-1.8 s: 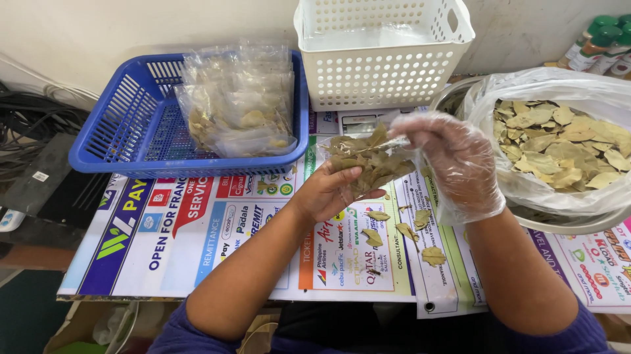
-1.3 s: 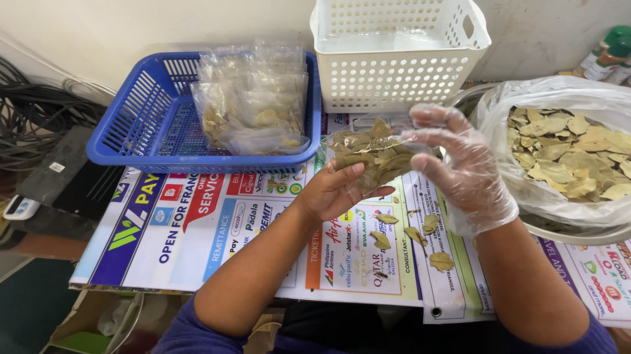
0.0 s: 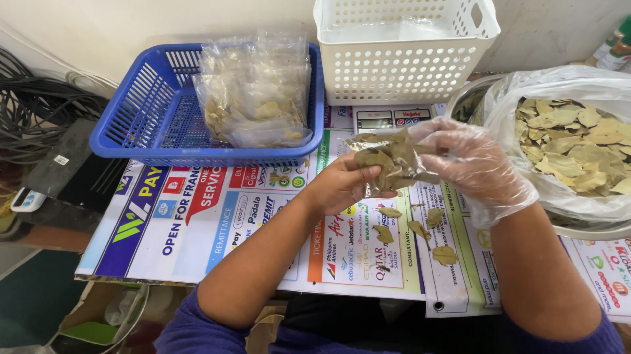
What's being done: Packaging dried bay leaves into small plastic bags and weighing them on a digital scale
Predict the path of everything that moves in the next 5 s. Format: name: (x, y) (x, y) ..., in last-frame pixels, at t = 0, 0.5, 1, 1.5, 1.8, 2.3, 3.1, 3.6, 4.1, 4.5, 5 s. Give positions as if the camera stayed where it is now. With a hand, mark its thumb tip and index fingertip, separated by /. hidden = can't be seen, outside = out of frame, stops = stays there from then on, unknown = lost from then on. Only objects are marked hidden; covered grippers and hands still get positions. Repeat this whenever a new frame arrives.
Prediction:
small clear bag of bay leaves: (389, 162) (385, 171) (374, 150) (369, 162) (166, 76) (214, 128) (207, 128) stops
small clear plastic bag: hidden hidden hidden hidden hidden hidden hidden hidden hidden (395, 121) (390, 170)
left hand: (379, 170)/(391, 155) (385, 178)/(399, 166) (370, 163)/(388, 137) (348, 176)/(360, 138) (146, 93)/(140, 83) (207, 120)/(197, 111) outside (381, 36)/(374, 38) outside (396, 104)/(392, 119) (389, 172)/(387, 161)
right hand: (409, 158)/(416, 156) (395, 159)/(397, 146) (420, 158)/(414, 156) (424, 163)/(429, 117) (431, 151)/(447, 92) (404, 155)/(405, 114) (406, 195)/(399, 181) (403, 205)/(396, 194) (399, 202)/(398, 199) (406, 182)/(452, 154) (409, 164)/(423, 142)

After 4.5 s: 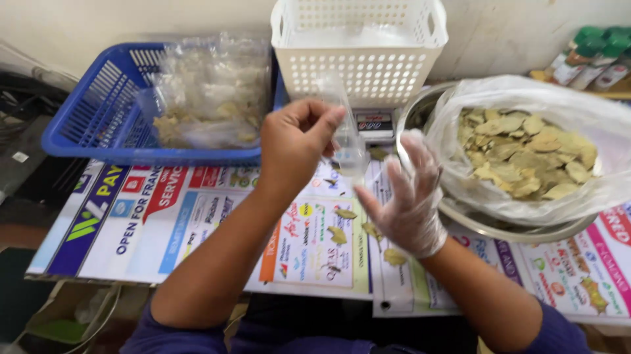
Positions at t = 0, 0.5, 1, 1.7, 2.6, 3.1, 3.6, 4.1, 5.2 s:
small clear plastic bag: (341, 126) (343, 173) (344, 181) (343, 159) (335, 150) (340, 165) stops
left hand: (342, 110)/(339, 124) (340, 175)/(339, 164) (342, 178)/(335, 175) (324, 158)/(323, 153) (315, 145)/(296, 103) (340, 190)/(345, 132) (342, 200)/(332, 128) (341, 198)/(334, 129) (338, 195)/(333, 132)
right hand: (356, 185)/(389, 159) (361, 167)/(375, 147) (350, 175)/(357, 180) (378, 164)/(379, 166) (370, 178)/(359, 167) (345, 197)/(346, 156) (453, 139)/(459, 131) (460, 165)/(472, 111) (481, 135)/(492, 93)

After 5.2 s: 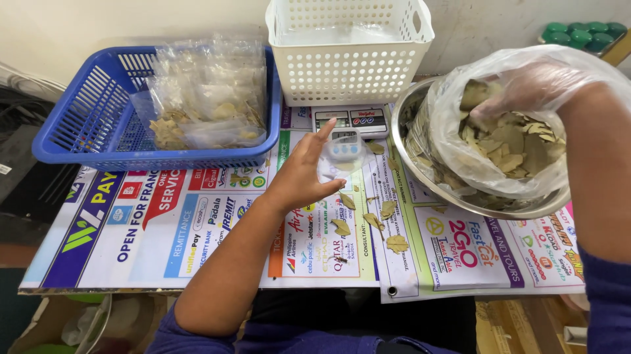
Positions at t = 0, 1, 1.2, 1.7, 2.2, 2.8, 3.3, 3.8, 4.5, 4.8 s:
small clear plastic bag: (342, 155) (342, 156) (342, 156) (342, 156) (342, 160) (347, 173) (342, 189) (337, 185) (329, 160) (331, 158)
bunch of dried bay leaves: (479, 98) (534, 101) (513, 121) (497, 132) (556, 97) (390, 103) (377, 116) (373, 117) (357, 135) (337, 164)
left hand: (342, 183)/(335, 121) (344, 186)/(337, 124) (343, 185)/(337, 123) (343, 186)/(336, 124) (347, 193)/(342, 136) (349, 187)/(365, 162) (341, 187)/(370, 180) (332, 177)/(366, 169) (312, 158)/(347, 149) (309, 155)/(351, 149)
right hand: (473, 119)/(479, 79) (534, 106)/(544, 86) (507, 132)/(507, 100) (514, 143)/(516, 99) (572, 105)/(585, 84) (382, 104)/(399, 88) (373, 118)/(386, 106) (370, 117)/(381, 108) (355, 138)/(359, 122) (356, 135)/(354, 122)

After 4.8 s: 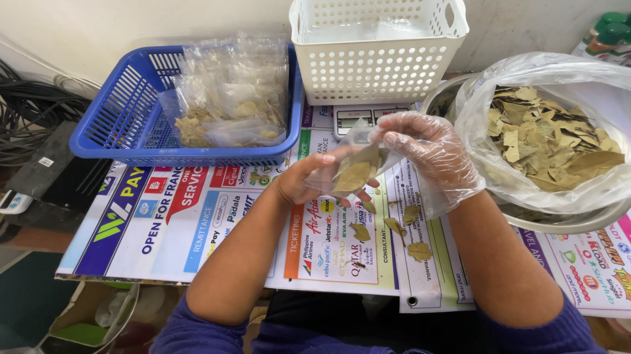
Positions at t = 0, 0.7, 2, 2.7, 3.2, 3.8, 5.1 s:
small clear plastic bag: (351, 163) (355, 147) (358, 152) (350, 139) (349, 139) (351, 143) (362, 143)
bunch of dried bay leaves: (357, 169) (353, 158) (359, 154) (347, 145) (346, 144) (349, 148) (358, 150)
bunch of dried bay leaves: hidden hidden hidden hidden (522, 127) (536, 98) (451, 100)
left hand: (328, 159)/(372, 154) (343, 148)/(355, 140) (350, 156)/(363, 151) (337, 145)/(355, 138) (336, 142)/(353, 138) (339, 147)/(358, 141) (350, 155)/(363, 137)
right hand: (379, 140)/(376, 126) (372, 163)/(375, 154) (380, 133)/(387, 132) (550, 121)/(565, 123) (523, 128)/(539, 117) (538, 108)/(564, 103) (461, 100)/(467, 112)

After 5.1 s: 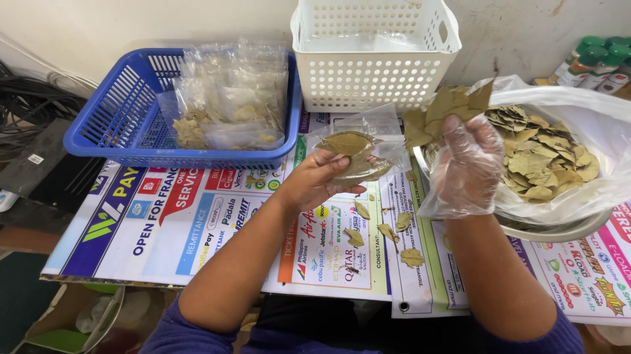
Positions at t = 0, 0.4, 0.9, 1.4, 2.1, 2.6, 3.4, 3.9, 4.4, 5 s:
small clear plastic bag: (359, 150) (357, 150) (357, 148) (360, 156) (360, 151) (364, 155) (365, 158) (366, 161) (361, 160) (362, 175)
bunch of dried bay leaves: (446, 112) (443, 116) (433, 122) (430, 119) (386, 138) (392, 141) (371, 152) (370, 155) hidden hidden
left hand: (347, 161)/(360, 145) (345, 162)/(357, 144) (345, 169)/(353, 145) (354, 175)/(363, 142) (350, 170)/(358, 141) (359, 179)/(369, 154) (355, 170)/(365, 156) (357, 176)/(369, 160) (354, 171)/(364, 155) (362, 175)/(375, 162)
right hand: (456, 112)/(461, 124) (451, 120)/(459, 133) (436, 122)/(448, 129) (434, 124)/(444, 130) (373, 144)/(373, 142) (379, 145)/(381, 132) (391, 144)/(398, 142) (393, 154)/(394, 149) (387, 151)/(391, 151) (355, 176)/(363, 148)

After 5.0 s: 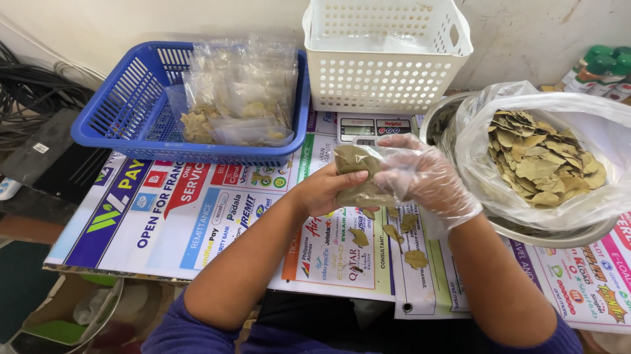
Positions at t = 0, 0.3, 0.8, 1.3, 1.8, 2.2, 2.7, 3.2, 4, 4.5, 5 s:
small clear plastic bag: (369, 175) (378, 154) (374, 161) (362, 144) (362, 146) (373, 160) (374, 160) (374, 154) (355, 139) (372, 157) (377, 174)
small bunch of dried bay leaves: hidden hidden hidden hidden (528, 155) (517, 135) (414, 150) (410, 153) (381, 130) hidden hidden
dried bay leaf: hidden hidden hidden hidden hidden (544, 109) (430, 136) (434, 137) (524, 116) hidden hidden
left hand: (369, 175)/(381, 163) (359, 162)/(374, 151) (363, 166)/(376, 159) (346, 155)/(356, 153) (354, 165)/(363, 152) (363, 180)/(375, 167) (365, 179)/(375, 158) (363, 172)/(372, 151) (346, 156)/(355, 132) (364, 178)/(374, 154) (376, 193)/(386, 173)
right hand: (364, 176)/(372, 148) (399, 151)/(402, 138) (402, 144)/(399, 144) (527, 138)/(548, 124) (527, 146)/(537, 137) (523, 118)/(550, 109) (420, 144)/(433, 139) (420, 143)/(423, 134) (547, 114)/(557, 109) (431, 148)/(432, 139) (386, 177)/(396, 161)

